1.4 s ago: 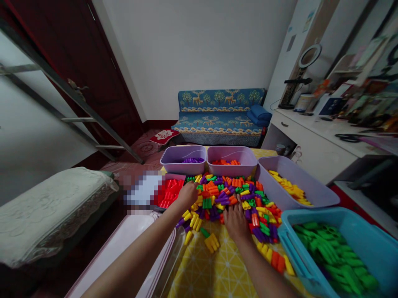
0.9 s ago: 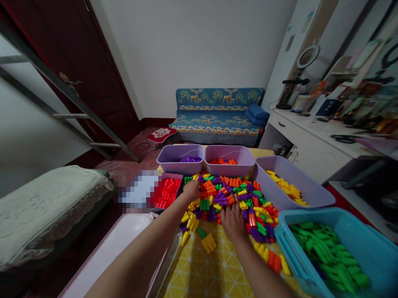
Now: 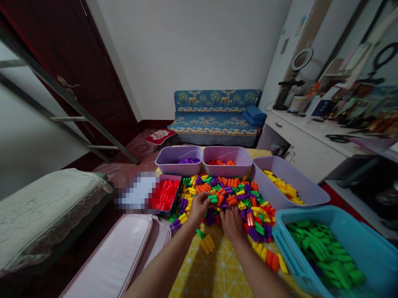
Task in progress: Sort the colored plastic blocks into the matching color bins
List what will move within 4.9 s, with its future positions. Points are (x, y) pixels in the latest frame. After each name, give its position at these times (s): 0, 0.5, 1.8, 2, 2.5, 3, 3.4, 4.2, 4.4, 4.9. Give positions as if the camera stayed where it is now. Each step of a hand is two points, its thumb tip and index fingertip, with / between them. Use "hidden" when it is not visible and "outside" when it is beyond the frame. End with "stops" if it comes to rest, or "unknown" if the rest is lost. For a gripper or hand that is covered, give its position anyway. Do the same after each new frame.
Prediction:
green plastic block: (213, 199) (219, 207) hidden hidden hidden hidden hidden hidden hidden hidden
left hand: (212, 197)/(211, 196) (213, 209)/(217, 205) (201, 219)/(197, 202) (198, 232)/(190, 213) (197, 234)/(191, 217) (192, 222)/(184, 208) (195, 226)/(191, 213) (215, 259)/(203, 230) (214, 241)/(203, 218) (206, 205)/(198, 188)

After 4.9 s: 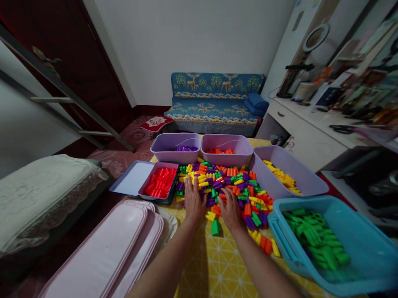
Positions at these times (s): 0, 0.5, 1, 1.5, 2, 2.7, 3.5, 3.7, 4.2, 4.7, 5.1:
green plastic block: hidden (216, 194) (287, 199) hidden hidden hidden hidden hidden hidden hidden hidden
yellow plastic block: hidden hidden hidden hidden hidden hidden (224, 191) (227, 191) (226, 190) (258, 182) (283, 177)
right hand: (220, 198)/(221, 189) (213, 196)/(216, 190) (278, 202)/(275, 199) (252, 195)/(255, 190) (230, 187)/(235, 181) (232, 188)/(231, 183) (226, 194)/(224, 191) (228, 191)/(226, 190) (227, 186)/(226, 189) (255, 175)/(260, 178) (290, 176)/(291, 177)

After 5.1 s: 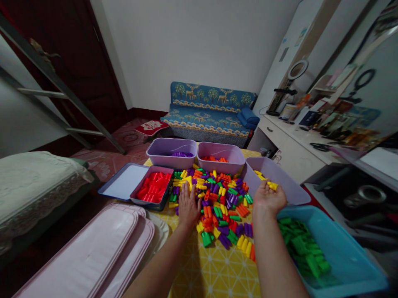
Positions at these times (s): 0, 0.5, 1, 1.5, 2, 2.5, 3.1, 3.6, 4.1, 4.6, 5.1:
orange plastic block: hidden hidden hidden (219, 180) (227, 161) hidden hidden hidden hidden hidden hidden
right hand: (278, 185)/(279, 186) (264, 182)/(263, 180) (216, 202)/(211, 193) (220, 179)/(220, 175) (223, 165)/(226, 158) (216, 168)/(219, 159) (214, 193)/(208, 187) (209, 197)/(207, 188) (215, 194)/(210, 189) (215, 198)/(211, 193) (222, 246)/(241, 226)

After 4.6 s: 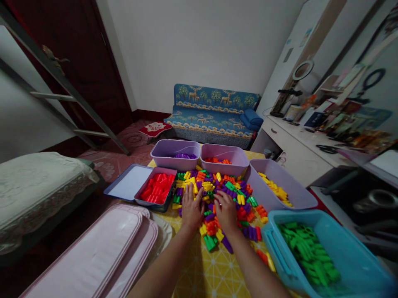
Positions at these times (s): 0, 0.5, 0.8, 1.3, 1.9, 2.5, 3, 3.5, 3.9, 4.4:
single yellow plastic peg block: (271, 262) (271, 262) (271, 262) (271, 262) (271, 262) (255, 238) (227, 225) hidden hidden hidden
single red plastic peg block: hidden (257, 232) (257, 231) (257, 233) (257, 233) (258, 233) (230, 221) hidden hidden hidden
left hand: (201, 201)/(202, 188) (201, 202)/(203, 189) (201, 202)/(202, 188) (202, 202)/(203, 188) (199, 207)/(203, 189) stops
right hand: (218, 200)/(214, 196) (226, 249)/(246, 229) (228, 242)/(246, 226) (208, 257)/(236, 234) (242, 275)/(250, 254) (246, 258)/(254, 243) (224, 227)/(235, 211) (214, 238)/(221, 221) (237, 222)/(237, 210) (230, 213)/(240, 199)

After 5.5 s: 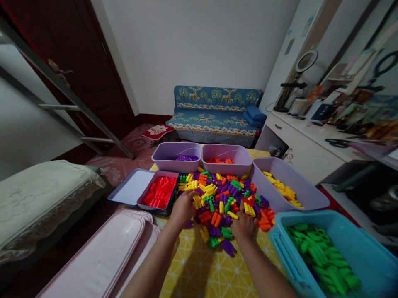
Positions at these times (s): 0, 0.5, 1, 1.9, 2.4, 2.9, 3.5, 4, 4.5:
purple plastic block: hidden hidden hidden hidden (207, 185) (198, 181) (186, 159) hidden hidden
left hand: (189, 205)/(200, 194) (187, 194)/(193, 188) (195, 186)/(195, 188) (209, 190)/(215, 190) (210, 193)/(213, 190) (201, 185)/(204, 181) (188, 164)/(185, 158) (190, 166)/(187, 160) (196, 194)/(198, 186)

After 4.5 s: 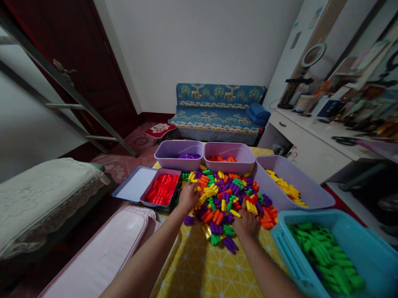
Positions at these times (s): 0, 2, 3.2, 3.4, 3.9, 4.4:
yellow plastic block: (198, 189) (265, 167) stops
orange plastic block: hidden hidden (207, 192) (207, 192) (211, 164) hidden
left hand: (198, 192)/(200, 184) (218, 187)/(224, 179) (203, 196)/(208, 187) (206, 196)/(210, 190) (213, 167)/(212, 165) (210, 163)/(212, 162)

